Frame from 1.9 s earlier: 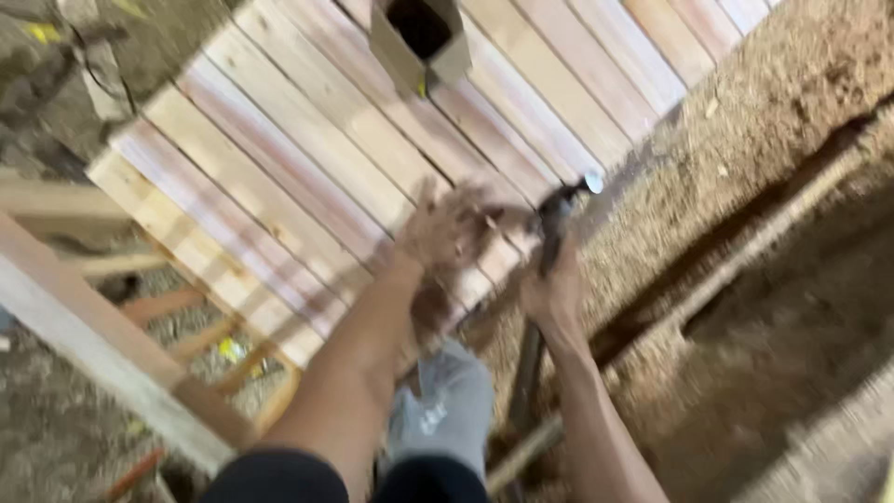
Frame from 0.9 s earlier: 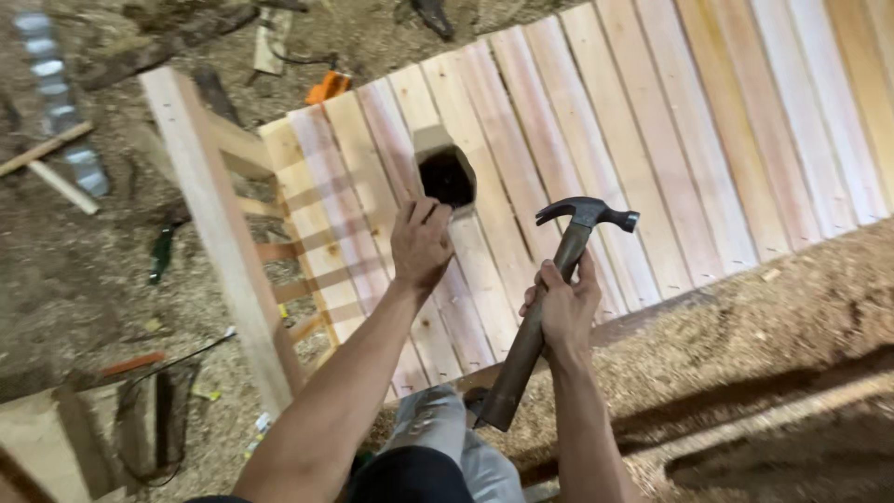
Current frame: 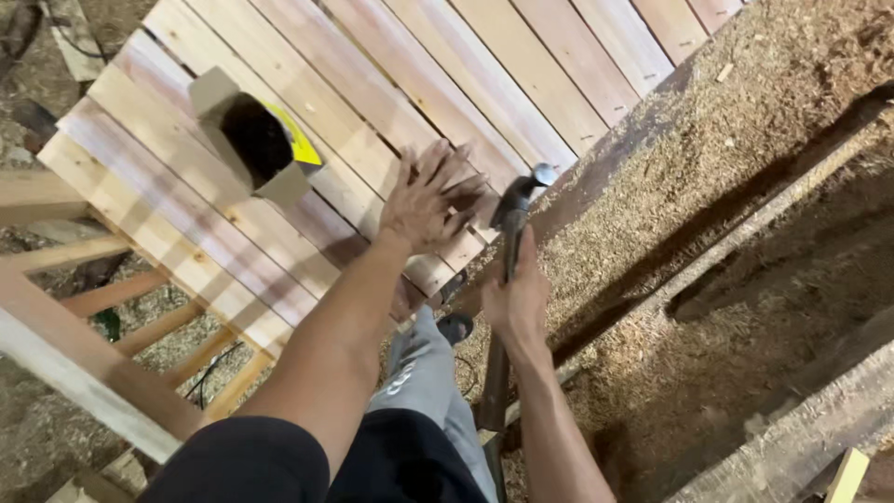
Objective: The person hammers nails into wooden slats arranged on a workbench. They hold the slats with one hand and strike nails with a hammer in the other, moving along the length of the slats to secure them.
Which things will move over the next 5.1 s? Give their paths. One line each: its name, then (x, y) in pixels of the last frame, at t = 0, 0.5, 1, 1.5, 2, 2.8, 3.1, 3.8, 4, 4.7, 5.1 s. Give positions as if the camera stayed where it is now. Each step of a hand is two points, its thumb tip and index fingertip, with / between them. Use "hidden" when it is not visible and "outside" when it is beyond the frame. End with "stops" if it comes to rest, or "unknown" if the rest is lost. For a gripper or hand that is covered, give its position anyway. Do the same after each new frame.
claw hammer: (507, 272) (518, 272) (531, 275) (519, 265) (505, 267) (523, 301) (506, 300) (508, 292) (505, 290) (511, 297) (550, 261)
pink-streaked wooden slat: (366, 98) (335, 85) (336, 66) (362, 95) (355, 81) stops
right hand: (504, 279)/(528, 231) (509, 255)/(514, 229) (506, 256)/(512, 228) (503, 252)/(519, 254) (487, 255)/(514, 243) (508, 301)/(529, 283) (494, 292)/(515, 273) (490, 298)/(507, 280) (489, 293)/(515, 274) (509, 287)/(499, 296) (540, 247)/(566, 227)

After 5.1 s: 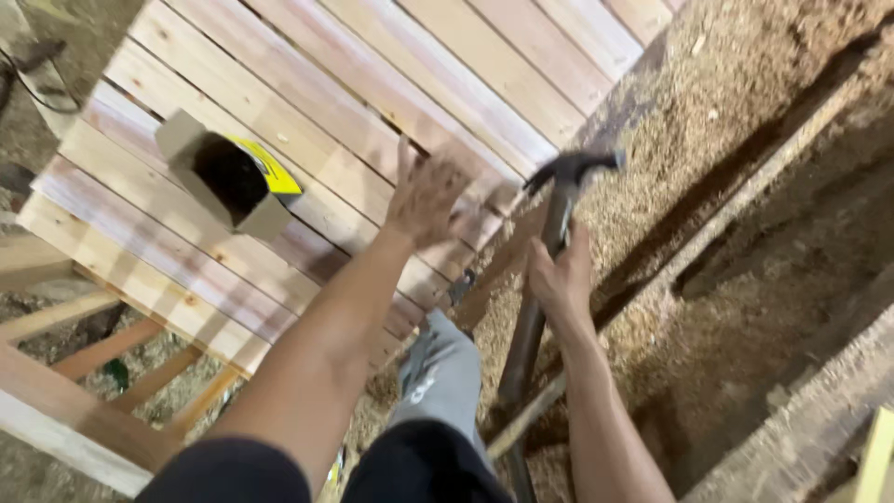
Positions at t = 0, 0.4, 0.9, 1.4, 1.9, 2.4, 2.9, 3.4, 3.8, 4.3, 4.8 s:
claw hammer: (548, 258) (517, 247) (571, 233) (529, 241) (518, 248) (532, 249) (548, 275) (545, 274) (546, 279) (561, 245) (542, 213)
pink and cream wooden slat: (366, 75) (362, 53) (342, 52) (340, 69) stops
white and cream wooden slat: (419, 63) (419, 63) (419, 63) (419, 63) (419, 63) (419, 63) (419, 63) (419, 63) (419, 63) (419, 63) (375, 16)
left hand: (473, 214)/(477, 168) (470, 210)/(493, 156) (486, 213)/(493, 159) (485, 208)/(490, 159) (479, 213)/(491, 160) (482, 213)/(488, 164) (480, 201)/(491, 167) (481, 200)/(490, 165) (478, 197)/(493, 166) (480, 198)/(490, 163) (499, 173)/(526, 131)
right hand: (534, 245)/(559, 222) (513, 234)/(523, 214) (542, 197)/(541, 199) (507, 234)/(531, 223) (495, 241)/(530, 227) (528, 234)/(528, 239) (529, 280)/(551, 256) (520, 282)/(542, 261) (525, 284)/(520, 282) (564, 220)/(562, 220) (531, 209)/(559, 165)

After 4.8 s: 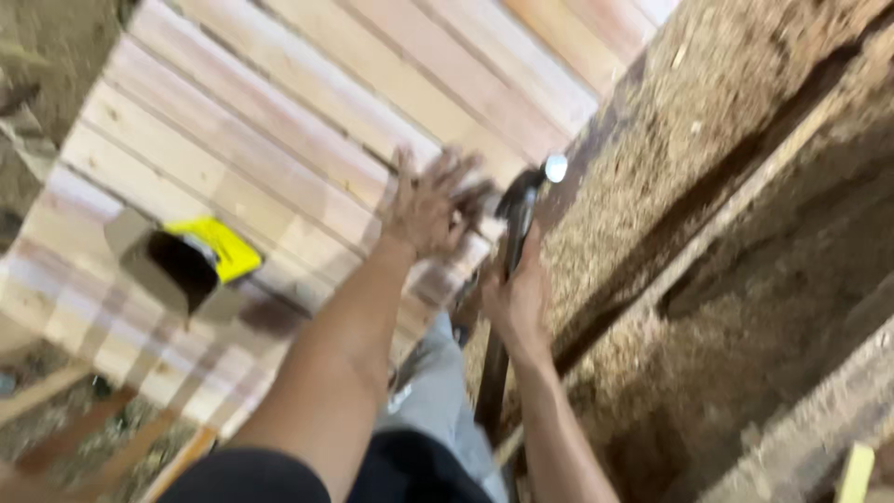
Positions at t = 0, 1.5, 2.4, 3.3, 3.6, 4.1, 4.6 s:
claw hammer: (511, 265) (532, 267) (542, 286) (534, 303) (494, 324) (519, 307) (508, 295)
right hand: (501, 262)/(526, 217) (512, 270)/(531, 251) (534, 268)/(539, 272) (535, 290)/(527, 296) (528, 285)/(510, 292) (502, 301)/(517, 293) (497, 295)/(512, 279)

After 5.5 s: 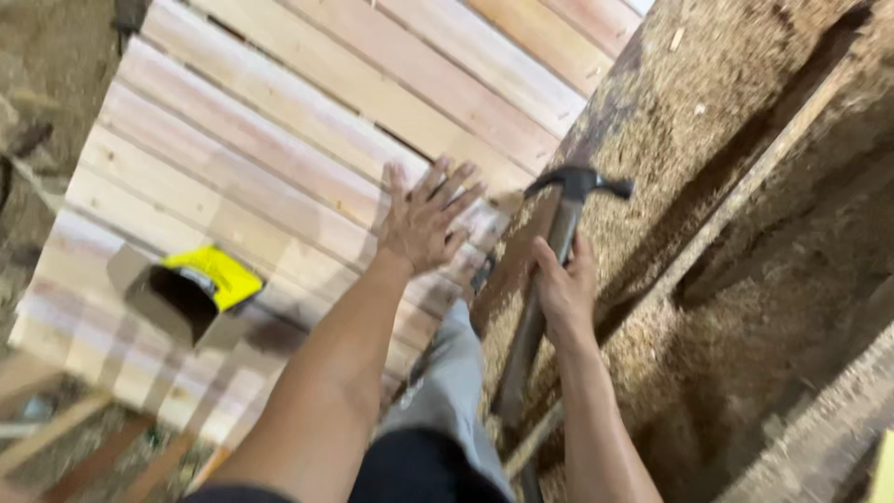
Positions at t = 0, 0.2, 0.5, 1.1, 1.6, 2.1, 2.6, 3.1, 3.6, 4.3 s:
claw hammer: (548, 272) (541, 258) (523, 251) (579, 249) (550, 250) (526, 249) (541, 245) (570, 265) (524, 301) (536, 267)
tan wooden slat: (356, 87) (356, 87) (341, 62) (334, 71) (338, 80) stops
left hand: (468, 234)/(483, 184) (475, 214)/(487, 165) (475, 206)/(490, 152) (486, 194)/(496, 144) (472, 196)/(495, 151) stops
right hand: (537, 242)/(550, 232) (529, 248)/(539, 225) (520, 239)/(531, 212) (538, 188)/(535, 195) (529, 239)/(547, 234) (509, 230)/(532, 212) (538, 227)/(541, 231) (545, 275)/(581, 250) (538, 263)/(535, 267) (522, 269)/(545, 243)

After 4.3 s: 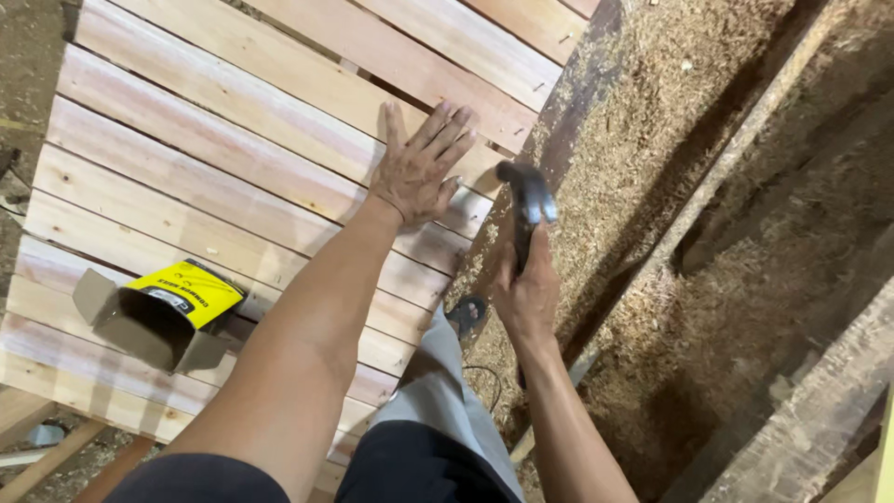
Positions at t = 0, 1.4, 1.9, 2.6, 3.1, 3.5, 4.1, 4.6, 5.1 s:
claw hammer: (527, 245) (534, 201) (563, 203) (534, 183) (540, 189) (536, 198) (581, 205) (552, 203) (549, 212)
salmon-pink wooden slat: (377, 52) (323, 13) (319, 24) stops
left hand: (456, 181)/(473, 132) (480, 162)/(494, 116) (487, 154)/(494, 99) (488, 151)/(493, 93) (489, 151)/(493, 98) (488, 153)/(492, 101) (486, 145)/(495, 97) (485, 148)/(498, 87) (482, 153)/(495, 83)
right hand: (513, 248)/(534, 219) (523, 168)/(526, 148) (545, 179)/(543, 181) (521, 155)/(539, 154) (524, 161)/(547, 161) (527, 164)/(545, 166) (558, 211)/(591, 179) (540, 214)/(565, 185) (541, 205)/(545, 200)

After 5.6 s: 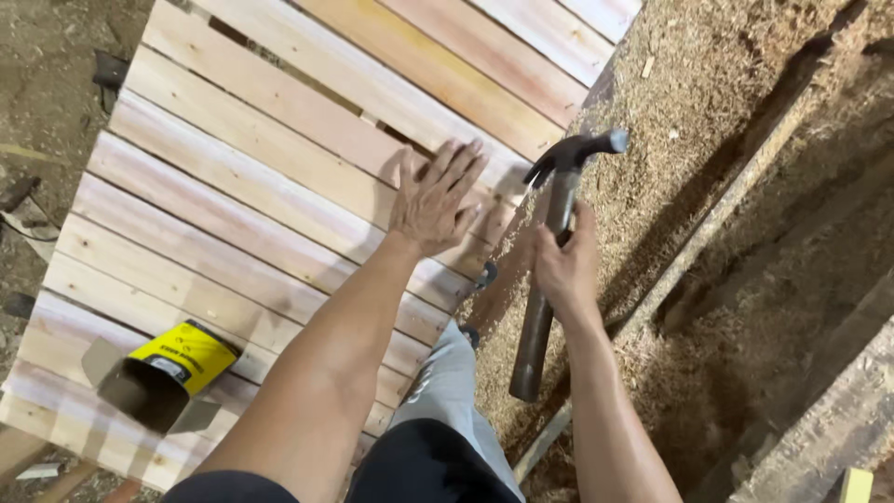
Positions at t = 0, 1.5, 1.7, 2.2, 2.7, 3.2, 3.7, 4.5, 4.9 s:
claw hammer: (553, 245) (541, 226) (536, 229) (538, 232) (539, 233) (549, 266) (567, 255) (536, 265) (532, 267)
whitish wooden slat: (360, 81) (345, 80) stops
left hand: (477, 210)/(485, 156) (479, 192)/(484, 140) (479, 191)/(488, 143) (482, 190)/(490, 147) (480, 191)/(486, 150) (484, 191)/(489, 148) (483, 194)/(487, 151) stops
right hand: (541, 230)/(567, 203) (515, 212)/(545, 212) (515, 212)/(552, 210) (519, 214)/(549, 212) (515, 212)/(545, 212) (550, 257)/(532, 268) (549, 256)/(577, 230) (522, 271)/(545, 244) (519, 266)/(522, 264)

